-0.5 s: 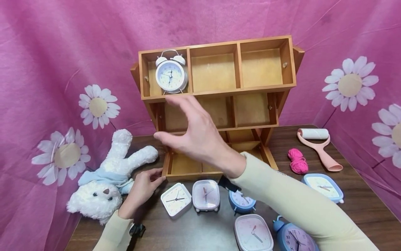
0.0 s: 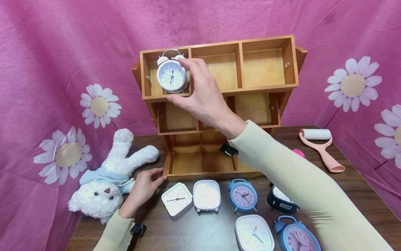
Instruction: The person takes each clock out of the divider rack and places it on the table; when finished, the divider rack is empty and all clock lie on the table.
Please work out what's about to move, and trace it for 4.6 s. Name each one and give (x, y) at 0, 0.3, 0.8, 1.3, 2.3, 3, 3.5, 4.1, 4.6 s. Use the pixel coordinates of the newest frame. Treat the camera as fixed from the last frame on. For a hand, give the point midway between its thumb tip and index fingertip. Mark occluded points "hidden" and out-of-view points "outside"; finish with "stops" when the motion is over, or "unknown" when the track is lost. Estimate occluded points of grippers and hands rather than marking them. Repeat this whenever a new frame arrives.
white twin-bell alarm clock: (172, 75) (172, 74) (171, 74) (171, 74) (169, 73) (169, 73) (169, 74) (168, 72) (170, 66)
right hand: (176, 78) (174, 72) (171, 69) (169, 69) (167, 69) (166, 68) (166, 70) (165, 68) (167, 63)

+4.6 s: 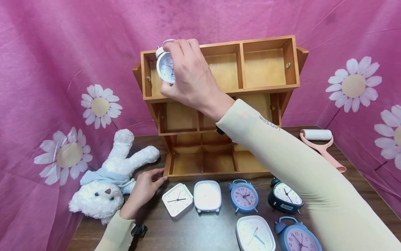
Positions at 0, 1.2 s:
white twin-bell alarm clock: (171, 66) (214, 73)
right hand: (168, 63) (211, 71)

